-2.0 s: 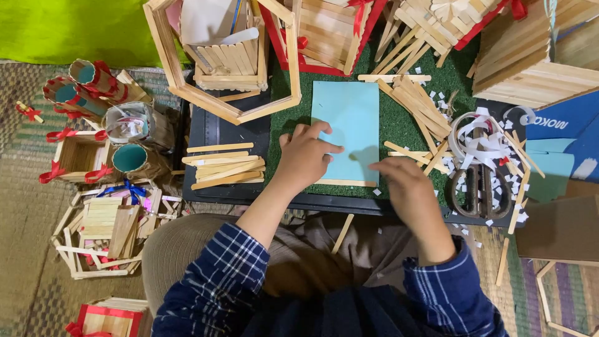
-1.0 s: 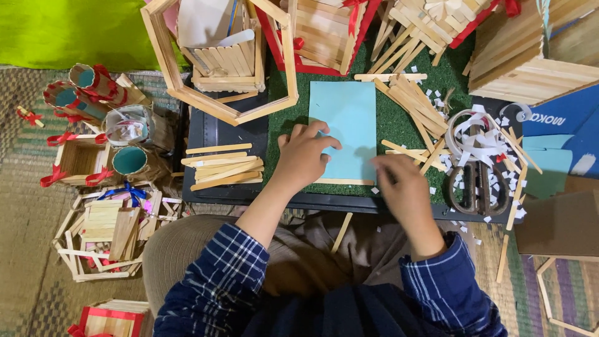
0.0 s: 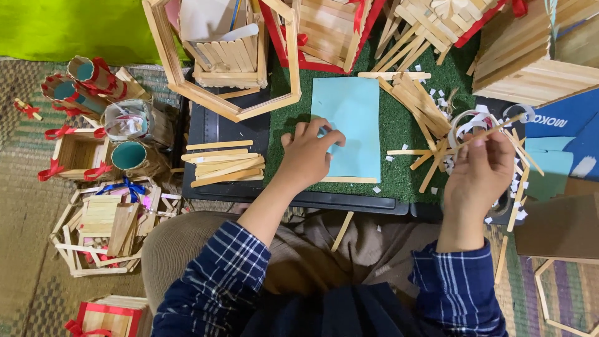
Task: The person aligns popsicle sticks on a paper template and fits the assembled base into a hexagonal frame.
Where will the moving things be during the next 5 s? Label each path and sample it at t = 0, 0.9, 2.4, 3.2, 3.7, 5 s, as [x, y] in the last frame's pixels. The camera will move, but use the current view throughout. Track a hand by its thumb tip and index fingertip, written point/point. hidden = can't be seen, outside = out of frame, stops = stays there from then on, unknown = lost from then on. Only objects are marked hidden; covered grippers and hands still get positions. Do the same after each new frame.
wooden popsicle stick: [487, 133] [370, 175] [369, 175] [369, 176] [369, 177] [378, 179]
left hand: [322, 158]/[339, 147] [329, 157]/[345, 155] [330, 157]/[346, 156] [329, 158]/[345, 156] [345, 172]/[345, 157] [341, 174]/[343, 157]
right hand: [479, 141]/[494, 134] [383, 179]/[371, 177] [387, 180]/[371, 177] [382, 181]/[370, 177] [382, 181]/[371, 178] [420, 157]/[412, 146]

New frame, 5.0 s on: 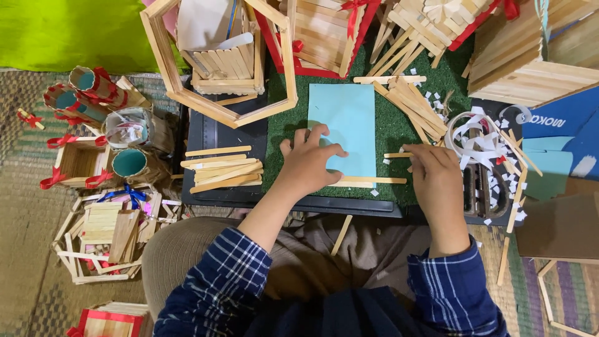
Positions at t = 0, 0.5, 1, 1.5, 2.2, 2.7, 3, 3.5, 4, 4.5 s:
wooden popsicle stick: [408, 154] [418, 150] [442, 141] [411, 151] [347, 145] [318, 149] [299, 161] [304, 170] stops
left hand: [337, 175]/[339, 159] [336, 174]/[337, 150] [337, 175]/[337, 152] [338, 174]/[336, 152] [332, 166]/[340, 151] [309, 134]/[303, 123] [288, 160]/[288, 158] [296, 165]/[307, 160] [325, 171]/[329, 172] [328, 174]/[329, 179]
right hand: [415, 158]/[406, 147] [415, 152]/[409, 139] [451, 143]/[452, 143] [425, 148]/[427, 146] [354, 147]/[352, 142] [356, 153]/[349, 152] [354, 158]/[348, 157] stops

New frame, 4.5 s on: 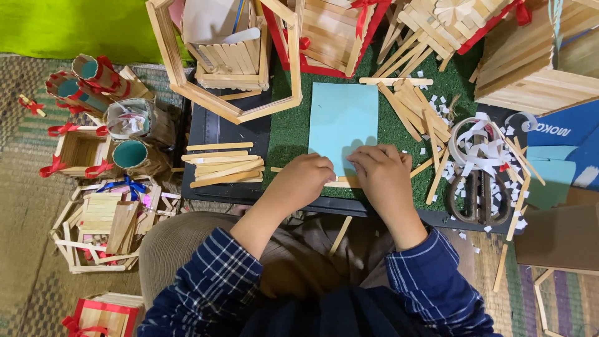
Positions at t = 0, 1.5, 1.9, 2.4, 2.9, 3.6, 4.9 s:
wooden popsicle stick: [304, 172] [302, 177] [303, 177] [302, 179] [301, 179] [286, 177] [286, 177]
left hand: [330, 175]/[331, 181] [325, 176]/[331, 177] [329, 179]/[333, 177] [328, 177]/[333, 181] [323, 179]/[339, 175] [342, 183]/[345, 184] [328, 171]/[341, 161]
right hand: [356, 162]/[351, 158] [356, 161]/[350, 158] [357, 161]/[351, 157] [357, 161]/[351, 158] [358, 161]/[351, 158] [400, 144]/[393, 132] [394, 166]/[386, 159]

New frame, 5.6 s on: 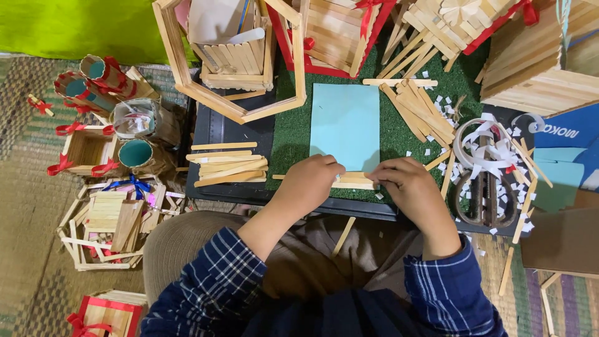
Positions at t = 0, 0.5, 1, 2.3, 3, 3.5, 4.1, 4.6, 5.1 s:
wooden popsicle stick: [367, 175] [367, 175] [368, 175] [347, 174] stops
wooden popsicle stick: hidden hidden hidden [426, 115] [354, 134] [330, 170] [325, 168] [310, 172] [311, 172]
left hand: [334, 176]/[341, 172] [335, 175]/[338, 174] [331, 176]/[338, 178] [328, 173]/[336, 181] [321, 162]/[330, 160] [329, 172]/[334, 165] [319, 167]/[326, 166] [325, 171]/[328, 174] [325, 170]/[327, 173]
right hand: [383, 179]/[375, 178] [383, 179]/[375, 180] [387, 178]/[373, 177] [427, 132]/[426, 117] [385, 157]/[378, 142] [343, 174]/[345, 168] [350, 172]/[346, 170] [360, 175]/[354, 171] [359, 177]/[353, 172]

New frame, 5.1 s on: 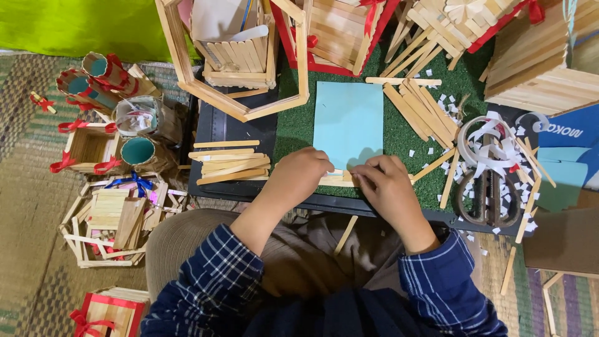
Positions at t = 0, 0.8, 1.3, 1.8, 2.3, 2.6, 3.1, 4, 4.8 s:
wooden popsicle stick: [313, 171] [311, 172] [310, 172] [309, 170] [287, 170] stops
wooden popsicle stick: hidden hidden hidden hidden [419, 113] [412, 112] [374, 170] stops
left hand: [327, 170]/[329, 172] [330, 170]/[332, 174] [328, 165]/[337, 170] [328, 171]/[334, 176] [332, 178]/[337, 176] [329, 170]/[339, 162] [332, 159]/[346, 156] [341, 172]/[345, 174] [338, 171]/[342, 174]
right hand: [361, 176]/[356, 172] [359, 175]/[354, 170] [359, 175]/[353, 171] [361, 173]/[351, 171] [429, 132]/[425, 119] [438, 128]/[436, 119] [410, 169]/[404, 166] [411, 173]/[403, 166] [428, 154]/[416, 140]

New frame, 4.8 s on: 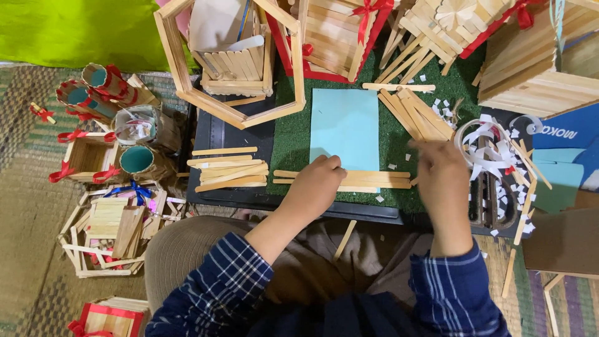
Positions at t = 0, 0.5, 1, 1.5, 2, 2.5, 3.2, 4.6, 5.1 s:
wooden popsicle stick: [287, 174] [287, 174] [287, 174] [287, 174] [287, 174] [310, 175] stops
wooden popsicle stick: hidden [415, 115] [359, 152] [325, 161] [331, 167] [329, 142] [306, 149] stops
left hand: [336, 175]/[340, 177] [330, 177]/[345, 170] [340, 158]/[336, 135] [302, 158]/[309, 154] [324, 170]/[331, 165] [301, 179]/[303, 167] [296, 174]/[309, 173] [293, 173]/[313, 176] [293, 173]/[313, 179]
right hand: [424, 157]/[412, 143] [424, 138]/[421, 124] [380, 160]/[369, 152] [356, 172]/[350, 168] [340, 170]/[338, 170] [354, 158]/[352, 153] [335, 160]/[321, 158] stops

